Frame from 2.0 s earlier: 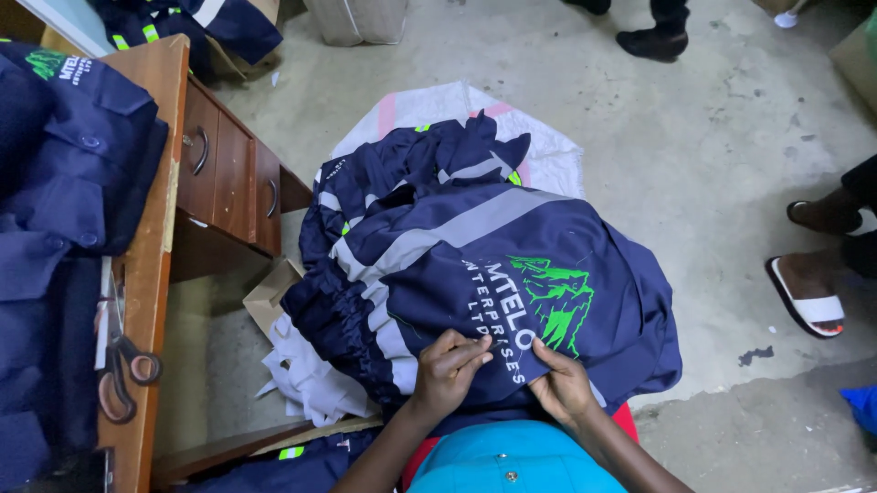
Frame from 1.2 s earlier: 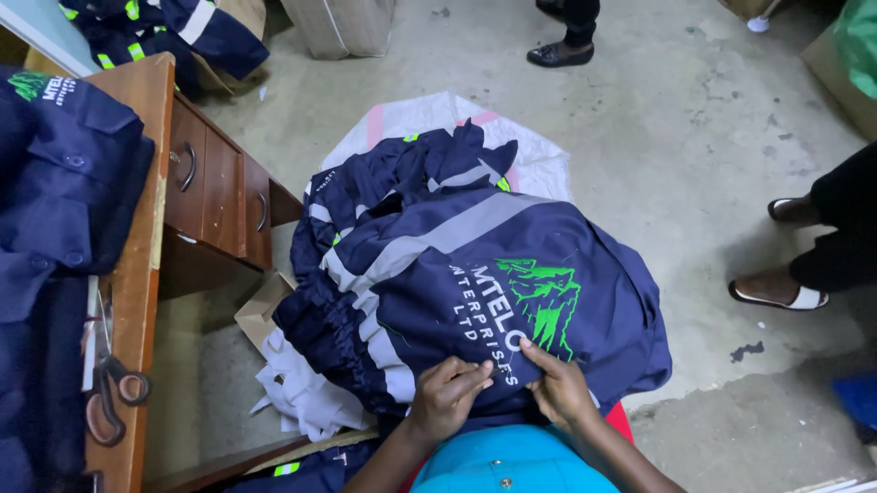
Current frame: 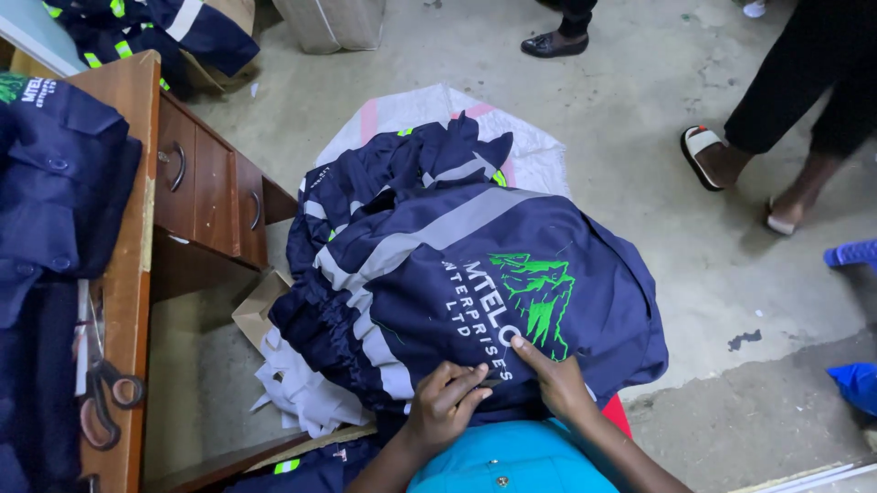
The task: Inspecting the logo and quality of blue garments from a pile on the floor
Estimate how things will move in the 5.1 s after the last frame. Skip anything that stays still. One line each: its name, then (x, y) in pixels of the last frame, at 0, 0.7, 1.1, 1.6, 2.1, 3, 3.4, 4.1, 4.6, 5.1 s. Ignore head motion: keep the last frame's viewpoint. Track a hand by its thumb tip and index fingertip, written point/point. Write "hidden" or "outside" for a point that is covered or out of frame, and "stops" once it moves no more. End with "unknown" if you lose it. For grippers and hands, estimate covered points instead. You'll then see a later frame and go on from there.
small thread snips: (485, 379) (490, 376) (494, 368) (491, 371) (498, 440) (491, 367) (487, 365) (476, 360) (494, 357) (487, 354)
left hand: (488, 392)/(485, 368) (488, 387)/(484, 364) (492, 381)/(490, 361) (492, 382)/(493, 364) (508, 443)/(530, 422) (487, 379)/(492, 350) (484, 379)/(483, 350) (476, 371)/(472, 348) (492, 369)/(493, 346) (486, 367)/(484, 345)
right hand: (518, 345)/(509, 338) (514, 345)/(510, 322) (514, 350)/(511, 330) (514, 351)/(510, 330) (552, 324)/(526, 325) (530, 341)/(514, 338) (531, 342)/(516, 337) (525, 347)/(518, 324) (524, 357)/(521, 331) (524, 359)/(516, 339)

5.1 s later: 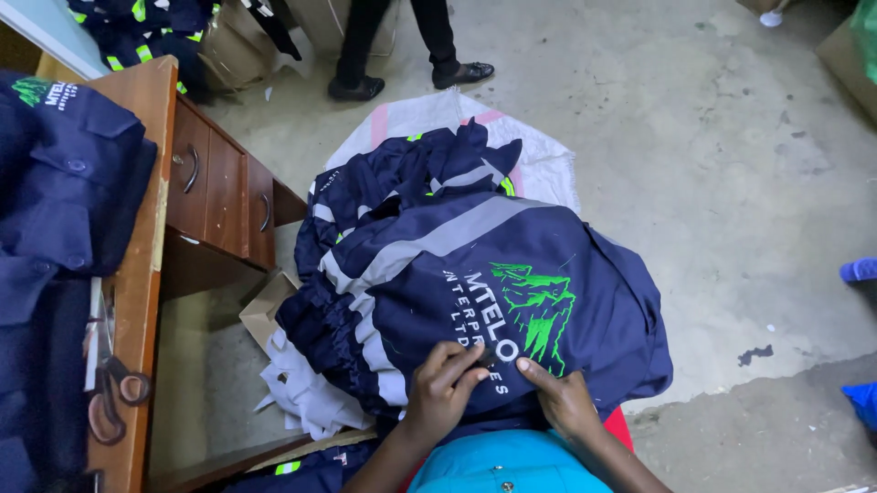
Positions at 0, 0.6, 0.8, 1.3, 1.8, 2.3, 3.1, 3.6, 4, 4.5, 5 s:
small thread snips: (485, 359) (486, 358) (483, 356) (479, 361) (486, 366) (500, 371) (491, 371) stops
left hand: (484, 371)/(483, 350) (486, 375)/(481, 346) (489, 369)/(480, 343) (483, 375)/(475, 352) (492, 380)/(483, 351) (496, 391)/(496, 367) (501, 385)/(487, 357) (504, 386)/(490, 359) (505, 380)/(491, 357) (495, 380)/(482, 360) (496, 381)/(485, 362)
right hand: (523, 365)/(516, 344) (535, 366)/(523, 361) (538, 389)/(522, 366) (530, 367)/(512, 359) (534, 362)/(518, 347) (556, 352)/(544, 339) (544, 386)/(537, 359) (548, 387)/(539, 357) (546, 391)/(534, 360) (546, 391)/(536, 360) (547, 382)/(536, 359)

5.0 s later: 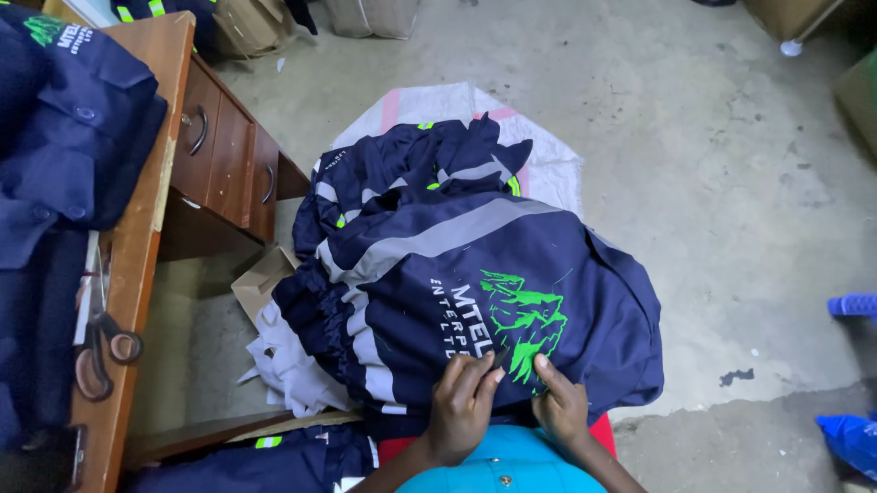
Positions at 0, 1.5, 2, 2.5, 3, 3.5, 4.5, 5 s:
small thread snips: (495, 362) (495, 353) (484, 353) (483, 347) (482, 348) (473, 346) (470, 335) (456, 338)
left hand: (502, 374)/(493, 354) (496, 366)/(489, 343) (487, 364)/(479, 339) (478, 358)/(477, 338) (478, 360)/(472, 337) (471, 355)/(468, 336) (470, 342)/(464, 322) (466, 341)/(460, 319)
right hand: (546, 381)/(537, 357) (549, 351)/(524, 334) (550, 345)/(522, 333) (546, 347)/(518, 335) (546, 349)/(515, 336) (544, 353)/(515, 341) stops

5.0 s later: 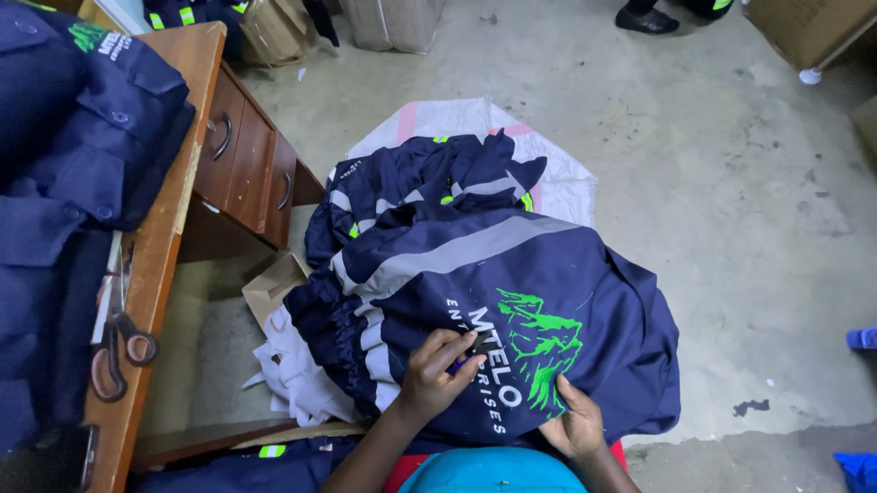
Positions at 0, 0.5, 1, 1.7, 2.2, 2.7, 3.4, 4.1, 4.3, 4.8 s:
small thread snips: (470, 355) (477, 342) (478, 346) (478, 342) (483, 344) (480, 351) (499, 360) stops
left hand: (480, 358)/(475, 336) (480, 356)/(477, 333) (484, 358)/(478, 335) (483, 354)/(478, 335) (486, 353)/(479, 334) (484, 360)/(478, 337) (504, 367)/(500, 345) stops

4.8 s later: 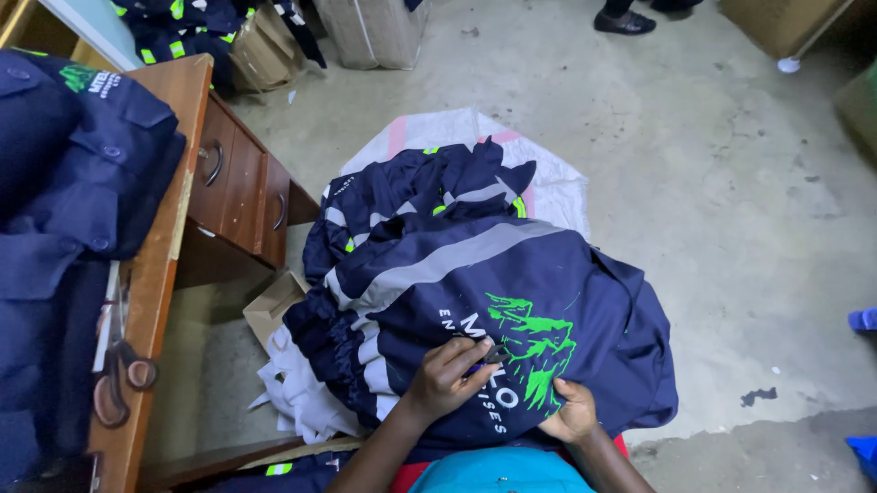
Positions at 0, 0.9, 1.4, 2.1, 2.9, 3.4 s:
right hand: (558, 384)/(529, 370) (556, 380)/(527, 365) (547, 395)/(522, 374) stops

